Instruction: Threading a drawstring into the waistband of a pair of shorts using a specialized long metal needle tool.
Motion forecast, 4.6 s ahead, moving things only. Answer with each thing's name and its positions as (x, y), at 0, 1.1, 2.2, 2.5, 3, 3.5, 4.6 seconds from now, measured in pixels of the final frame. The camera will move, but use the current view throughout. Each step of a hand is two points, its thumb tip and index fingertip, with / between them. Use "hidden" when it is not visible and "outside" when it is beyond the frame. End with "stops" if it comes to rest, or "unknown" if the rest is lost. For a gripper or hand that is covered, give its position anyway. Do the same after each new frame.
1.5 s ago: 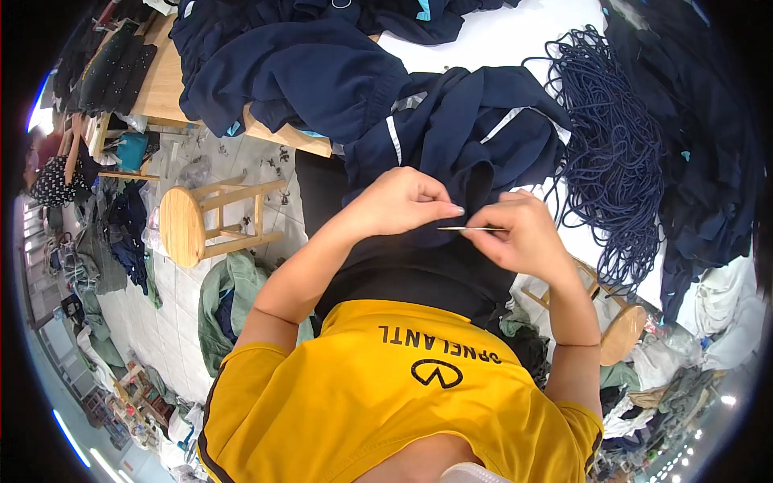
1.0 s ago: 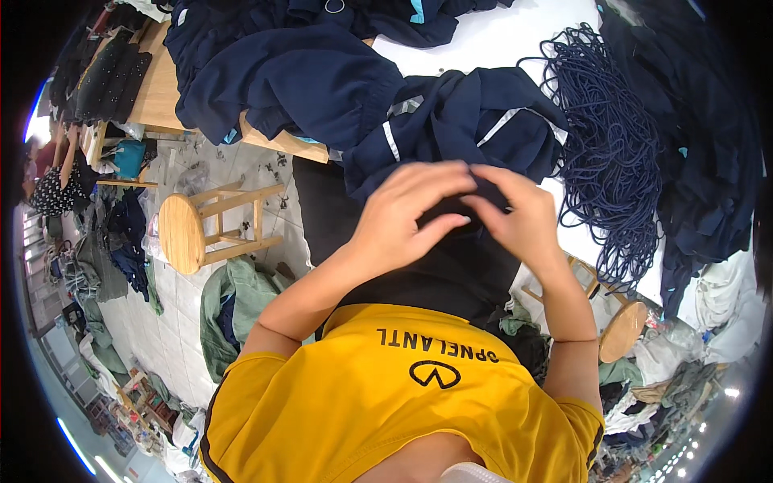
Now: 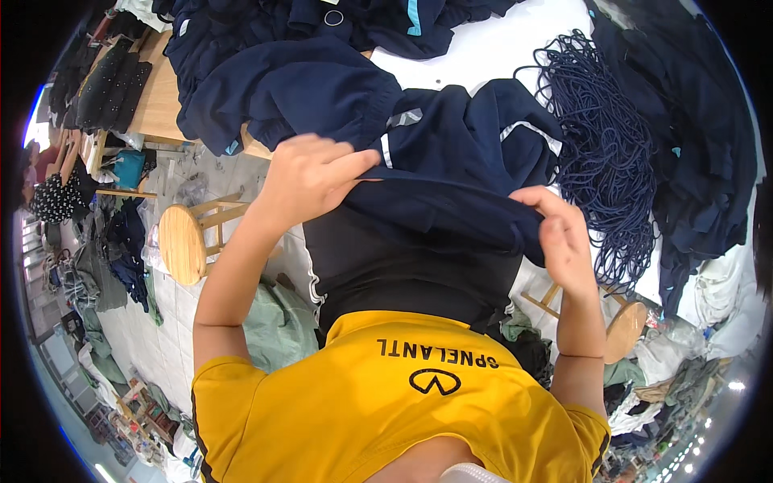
navy shorts with white stripes: (459, 169) (452, 161) (485, 162) (431, 147) (519, 205) (521, 220) (518, 217)
left hand: (368, 171)/(374, 158) (363, 91)/(361, 81) (491, 244)/(477, 229) (336, 83)/(335, 67) (485, 203)/(477, 181) (466, 242)/(464, 227) (470, 240)/(465, 224)
right hand: (524, 218)/(510, 194) (495, 261)/(513, 180) (513, 224)/(525, 183) (512, 270)/(526, 220) (580, 217)/(584, 205) (601, 240)/(607, 241) (623, 229)/(639, 242)

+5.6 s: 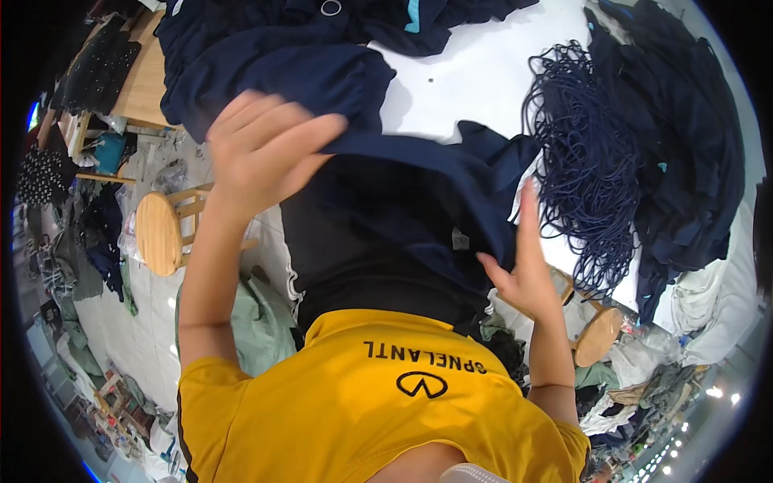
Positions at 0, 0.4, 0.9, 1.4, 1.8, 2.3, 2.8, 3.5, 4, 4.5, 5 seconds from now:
navy shorts with white stripes: (435, 187) (524, 222) (501, 214) (441, 168) (517, 230) (491, 225) (492, 223) (478, 201) (477, 213) (479, 209) (478, 204)
left hand: (340, 144)/(336, 126) (474, 165)/(506, 149) (481, 265)/(478, 248) (370, 110)/(403, 90) (527, 189)/(541, 165) (464, 226)/(474, 217) (459, 268)/(455, 243) (489, 252)/(482, 250) (457, 242)/(458, 245) (470, 236)/(470, 241) (472, 175)/(486, 165)
right hand: (492, 253)/(529, 188) (587, 238)/(602, 232) (538, 253)/(559, 228) (525, 250)/(577, 199) (586, 230)/(595, 222) (585, 271)/(598, 280) (536, 263)/(556, 258) (486, 270)/(501, 241) (515, 259)/(530, 264) (510, 250)/(526, 258) (509, 211)/(517, 233)

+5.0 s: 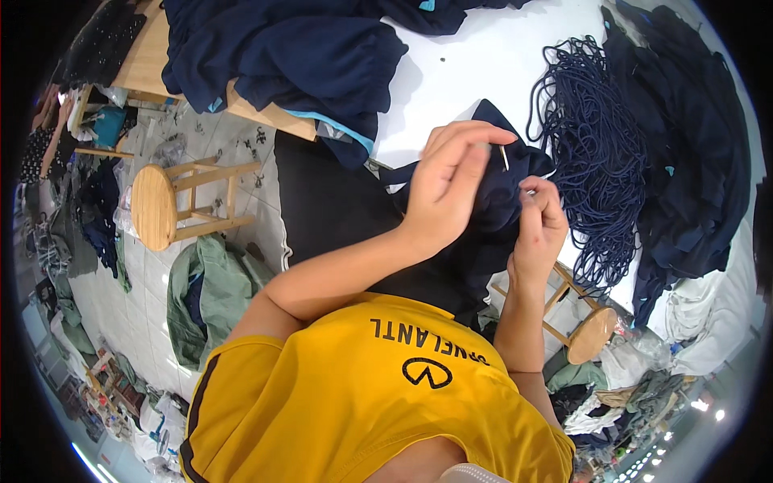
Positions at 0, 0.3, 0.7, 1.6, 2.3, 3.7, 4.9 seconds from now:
navy shorts with white stripes: (489, 187) (501, 185) (427, 105) (497, 144) (536, 128) hidden hidden
long metal threading needle: (504, 157) (512, 143) (214, 30) outside hidden hidden hidden
navy drawstring: hidden hidden hidden (436, 107) (552, 42) hidden hidden
left hand: (487, 156)/(501, 147) (511, 169)/(515, 149) (124, 55)/(142, 31) outside (472, 132)/(465, 99) (362, 96)/(373, 75) (207, 49)/(221, 32)
right hand: (519, 198)/(526, 222) (569, 173)/(533, 186) (586, 155)/(619, 130) (455, 83)/(436, 65) (595, 56)/(609, 10) (615, 125)/(625, 114) (482, 185)/(484, 182)

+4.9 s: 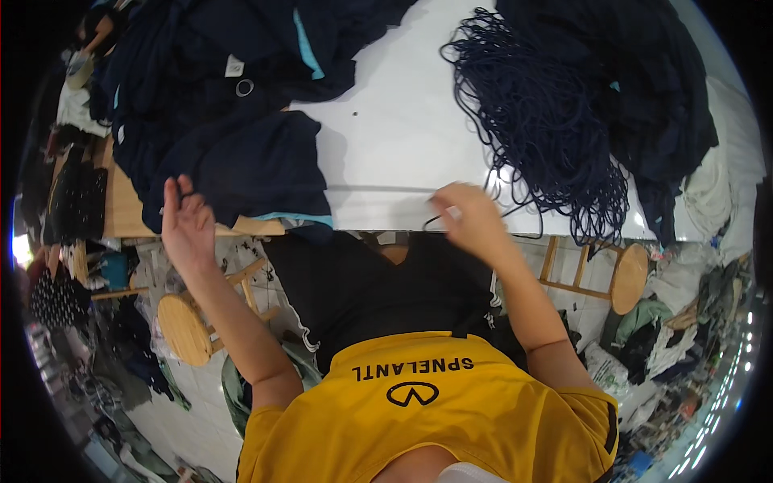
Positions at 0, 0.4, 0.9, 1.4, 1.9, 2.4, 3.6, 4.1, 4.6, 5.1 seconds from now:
navy shorts with light blue stripes: (248, 169) (248, 169) (248, 169) (248, 169) (248, 169) (248, 169) (248, 169) (261, 163) (343, 132) (372, 144)
long metal threading needle: hidden hidden hidden hidden (360, 190) (359, 191) (394, 163) (421, 139) (476, 86) (410, 146)
navy drawstring: (423, 193) (439, 172) (439, 174) (437, 184) (426, 197) (398, 213) (424, 213) (427, 213) (442, 218) (460, 224)
left hand: (167, 195)/(171, 178) (388, 186)/(389, 200) (416, 219)/(405, 241) (429, 237)/(415, 248) (282, 180)/(298, 153) (274, 189)/(284, 161) (350, 177)/(318, 136) (364, 130)/(330, 113) (246, 115)/(269, 85) (311, 169)/(310, 145)
right hand: (439, 207)/(441, 203) (443, 180)/(432, 178) (431, 164)/(412, 167) (413, 183)/(393, 207) (450, 173)/(450, 201) (435, 189)/(444, 216) (426, 192)/(414, 184) (400, 176)/(405, 152) (431, 139)/(439, 119) (431, 169)/(430, 155)

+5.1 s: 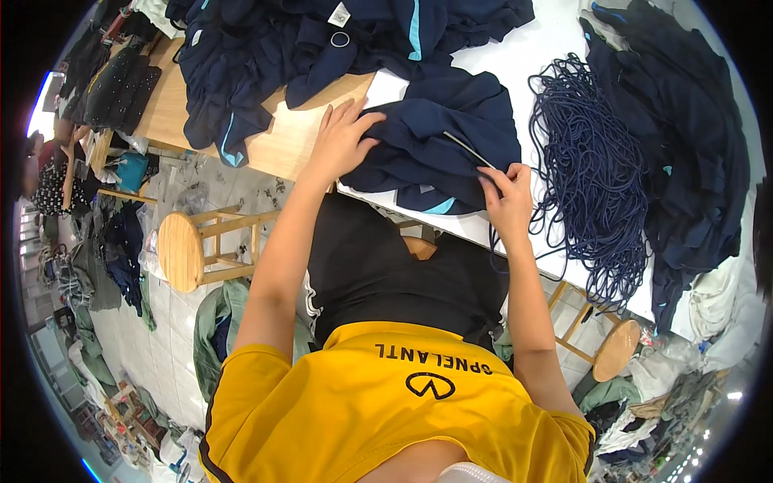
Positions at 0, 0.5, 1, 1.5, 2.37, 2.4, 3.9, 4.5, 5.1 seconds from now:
navy shorts with light blue stripes: (441, 139) (438, 145) (446, 135) (399, 105) (427, 139) (427, 138) (413, 148) (448, 186) (432, 165)
long metal threading needle: (473, 153) (487, 124) (504, 86) (525, 112) (554, 153) (550, 153) hidden hidden hidden
navy drawstring: (494, 242) (503, 239) (504, 243) (473, 216) (506, 234) (508, 236) (502, 270) (514, 268) (511, 268)
left hand: (374, 141)/(381, 117) (372, 103)/(382, 125) (457, 203)/(461, 186) (410, 41)/(420, 47) (420, 152)/(409, 144) (421, 151)/(408, 146) (454, 203)/(453, 191) (408, 254)/(408, 244) (452, 224)/(457, 211)
right hand: (486, 182)/(489, 168) (543, 156)/(532, 158) (517, 130)/(515, 126) (491, 174)/(508, 148) (524, 203)/(526, 169) (523, 205)/(528, 168) (457, 219)/(461, 175) (541, 217)/(562, 224) (451, 225)/(466, 159)

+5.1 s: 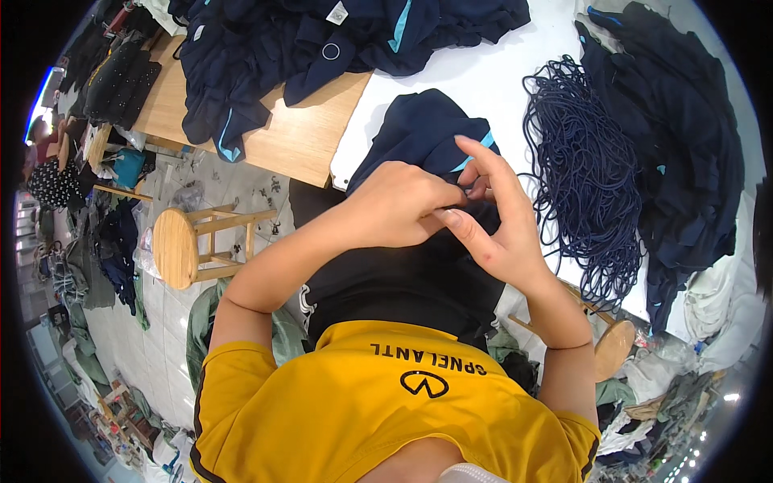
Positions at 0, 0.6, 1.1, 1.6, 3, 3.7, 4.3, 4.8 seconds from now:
navy shorts with light blue stripes: (429, 151) (435, 177) (489, 191) (481, 199) (478, 191) (437, 145) (445, 193) (436, 199)
navy drawstring: (506, 260) (503, 260) (554, 265) hidden (536, 260) (535, 230) (545, 269) hidden
left hand: (447, 215)/(452, 204) (376, 165)/(386, 153) (437, 171)/(438, 159) (425, 221)/(432, 207) (447, 225)/(431, 214) (335, 117)/(336, 104) (457, 189)/(450, 157) (422, 206)/(404, 196)
right hand: (446, 214)/(462, 149) (520, 211)/(522, 217) (561, 175)/(554, 165) (560, 190)/(558, 197) (561, 192)/(576, 191) (542, 174)/(576, 118) (521, 191)/(530, 178) (542, 228)/(569, 227)

